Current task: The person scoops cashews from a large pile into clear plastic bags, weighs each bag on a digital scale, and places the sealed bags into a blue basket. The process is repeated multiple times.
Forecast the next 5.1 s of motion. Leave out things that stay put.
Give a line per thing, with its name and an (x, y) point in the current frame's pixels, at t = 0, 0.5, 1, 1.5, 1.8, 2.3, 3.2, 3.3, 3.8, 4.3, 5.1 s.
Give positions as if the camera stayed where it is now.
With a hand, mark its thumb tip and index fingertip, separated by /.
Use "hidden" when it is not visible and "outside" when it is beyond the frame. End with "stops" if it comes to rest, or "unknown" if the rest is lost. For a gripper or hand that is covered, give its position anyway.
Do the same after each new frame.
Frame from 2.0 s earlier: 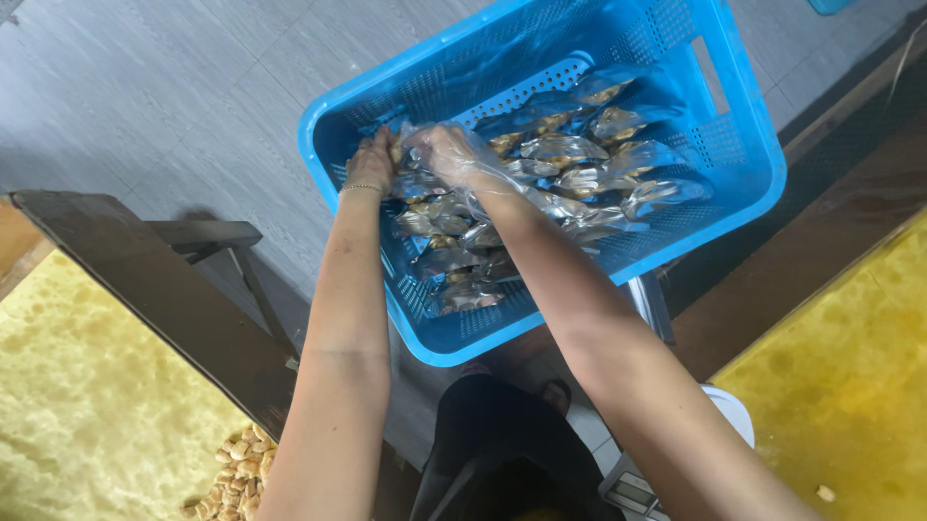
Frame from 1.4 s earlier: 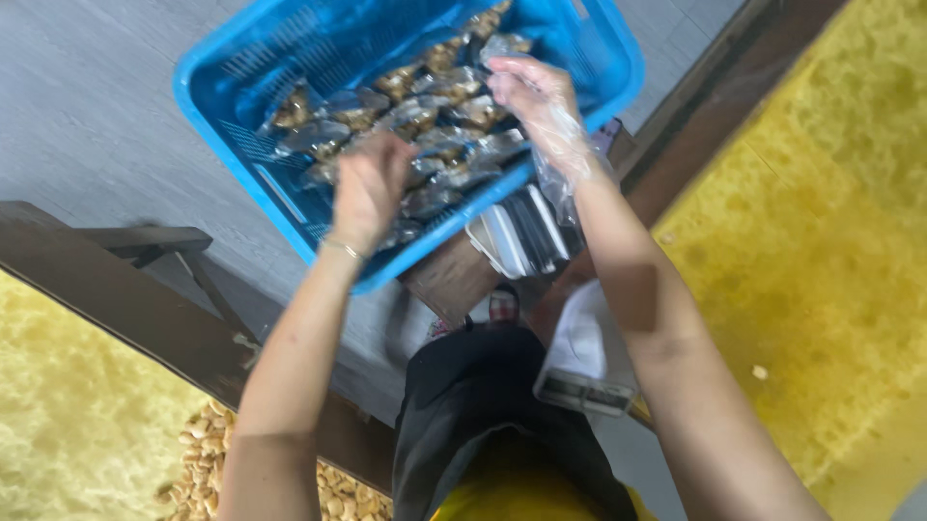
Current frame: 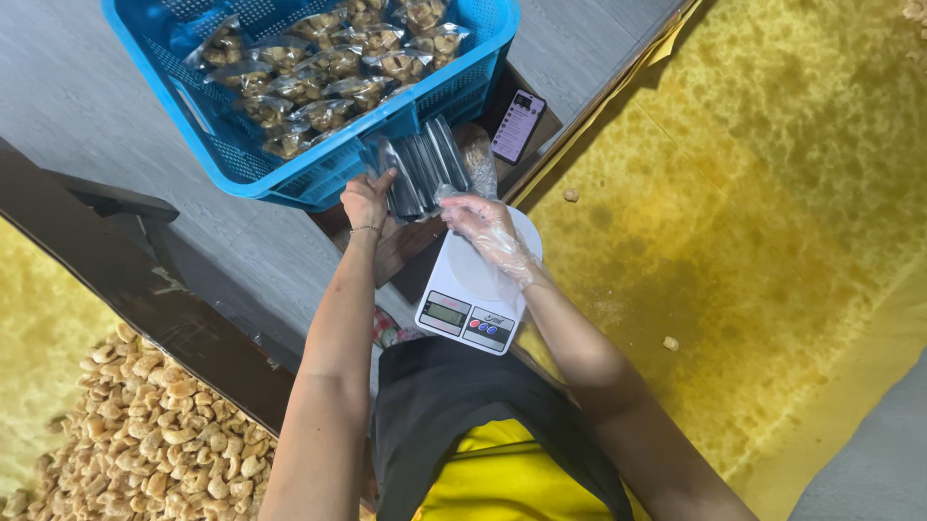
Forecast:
clear plastic zip bag: (401, 177) (368, 194) (236, 387) outside outside outside outside outside outside outside outside
left hand: (394, 173)/(375, 193) (370, 208)/(376, 192) (265, 378)/(262, 384) outside outside outside outside outside outside outside outside
right hand: (451, 212)/(441, 207) (448, 188)/(440, 180) (214, 411)/(254, 394) outside outside outside outside outside outside outside outside

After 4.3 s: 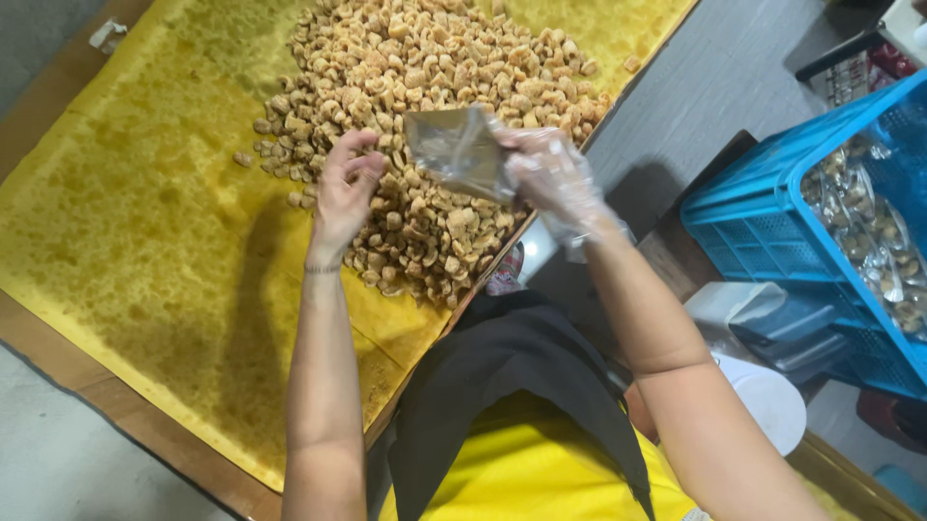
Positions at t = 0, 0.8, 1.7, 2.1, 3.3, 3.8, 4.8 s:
clear plastic zip bag: (458, 151) (304, 198) (393, 160) (445, 125) (396, 156) (355, 166) (403, 140)
handful of cashews: hidden hidden (458, 108) (477, 36) hidden hidden hidden
left hand: (382, 159)/(377, 145) (288, 226)/(278, 171) (390, 178)/(369, 134) (455, 147)/(417, 98) (378, 171)/(365, 124) (347, 191)/(335, 146) (402, 166)/(381, 115)
right hand: (502, 158)/(489, 137) (421, 210)/(379, 190) (433, 108)/(433, 81) (481, 17)/outside (462, 121)/(454, 99) (418, 183)/(415, 121) (452, 64)/(444, 56)

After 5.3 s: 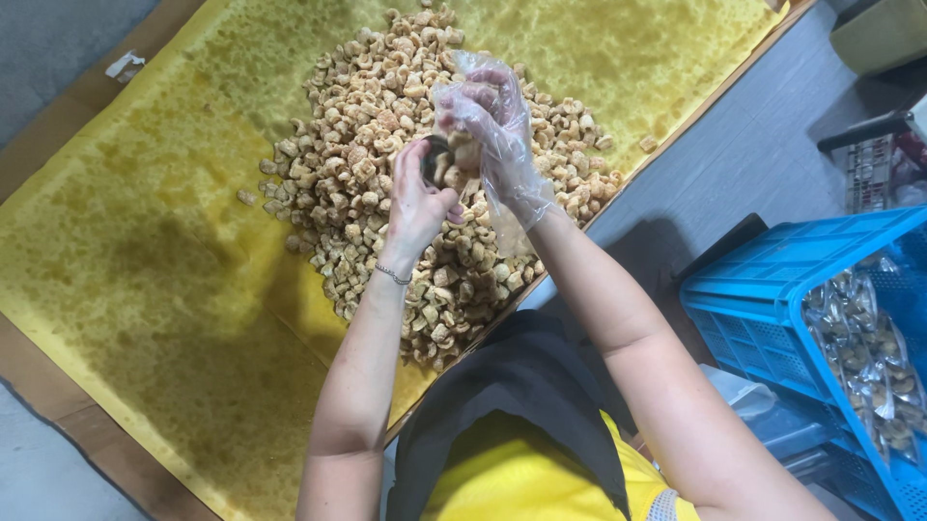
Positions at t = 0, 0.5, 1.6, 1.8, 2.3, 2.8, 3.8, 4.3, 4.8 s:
clear plastic zip bag: (440, 164) (438, 193) (353, 221) (366, 210) (458, 178) (449, 186) (389, 214) (382, 233) (414, 223)
handful of cashews: hidden hidden hidden (445, 186) (488, 147) (467, 181) hidden hidden hidden
left hand: (449, 197)/(422, 140) (409, 218)/(414, 174) (343, 245)/(337, 201) (359, 238)/(351, 186) (461, 200)/(429, 142) (444, 208)/(439, 163) (371, 235)/(378, 191) (358, 262)/(361, 207) (397, 239)/(401, 184)
right hand: (464, 110)/(473, 74) (511, 100)/(520, 95) (445, 245)/(424, 226) (434, 211)/(429, 176) (500, 117)/(485, 98) (483, 139)/(501, 123) (454, 185)/(454, 174) (444, 209)/(434, 187) (466, 200)/(444, 160)

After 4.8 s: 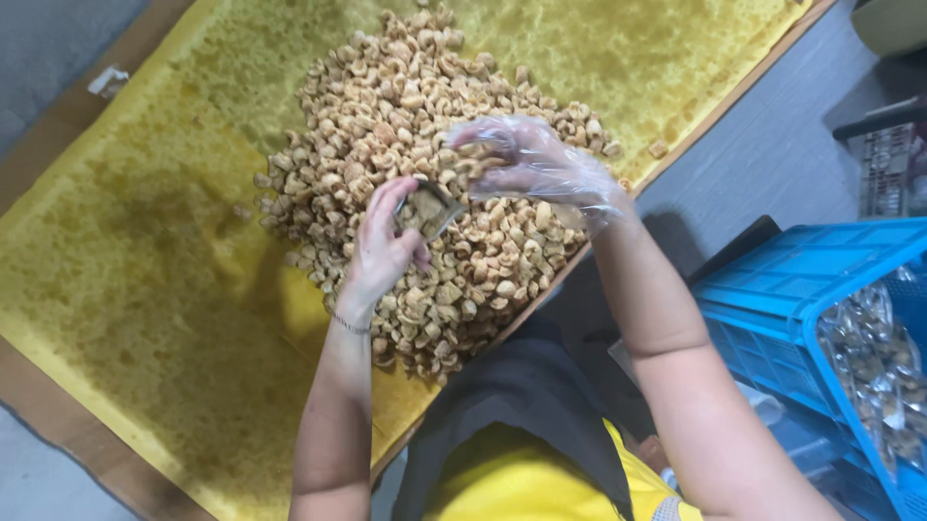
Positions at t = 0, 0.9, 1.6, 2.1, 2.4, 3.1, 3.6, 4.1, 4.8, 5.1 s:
clear plastic zip bag: (427, 211) (438, 232) (735, 367) outside outside outside outside outside outside outside
left hand: (410, 228)/(414, 172) (411, 248)/(434, 197) (711, 355)/(760, 350) outside outside outside outside outside outside outside
right hand: (481, 189)/(459, 148) (524, 181)/(522, 160) (840, 385)/(851, 372) outside outside outside outside outside outside outside

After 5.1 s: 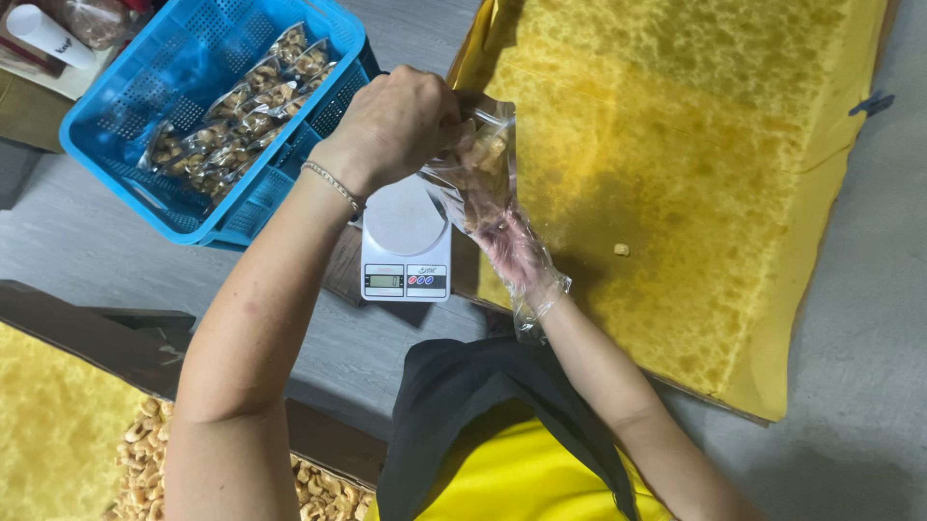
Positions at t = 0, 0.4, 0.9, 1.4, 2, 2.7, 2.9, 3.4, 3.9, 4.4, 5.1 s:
clear plastic zip bag: (475, 165) (556, 171) (589, 201) (535, 318) (539, 323) (508, 320) (489, 323) (252, 131) (251, 101) (260, 124) (221, 207)
single cashew piece: hidden (491, 88) (542, 137) (587, 181) stops
left hand: (453, 127)/(448, 129) (500, 89)/(488, 85) (589, 174)/(578, 169) (522, 253)/(505, 246) (512, 253)/(503, 236) (450, 270)/(433, 265) (434, 276)/(401, 275) (221, 147)/(226, 103) (257, 127)/(258, 93) (282, 185)/(290, 179) (260, 169)/(262, 171)
right hand: (509, 209)/(495, 205) (571, 228)/(555, 210) (581, 243)/(564, 227) (542, 249)/(531, 243) (535, 249)/(517, 239) (518, 247)/(508, 253) (502, 252)/(487, 251) (260, 86)/(242, 75) (279, 88)/(265, 80) (297, 117)/(284, 108) (326, 114)/(305, 101)

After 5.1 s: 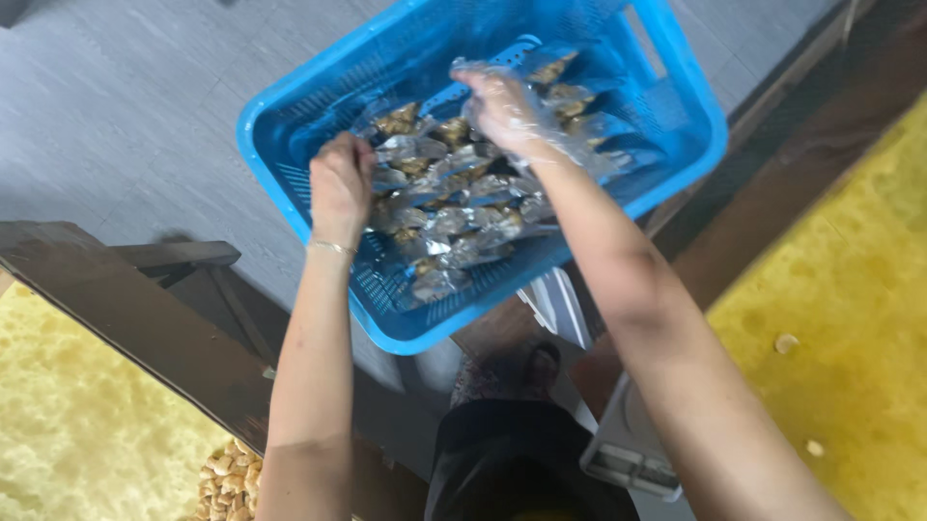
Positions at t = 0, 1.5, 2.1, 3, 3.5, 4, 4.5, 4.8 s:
clear plastic zip bag: hidden (483, 250) outside outside outside outside outside outside
left hand: (367, 149)/(367, 149) (489, 255)/(492, 245) (393, 509)/(390, 508) outside outside outside outside outside
right hand: (473, 99)/(453, 69) (590, 275)/(574, 262) outside outside outside outside outside outside

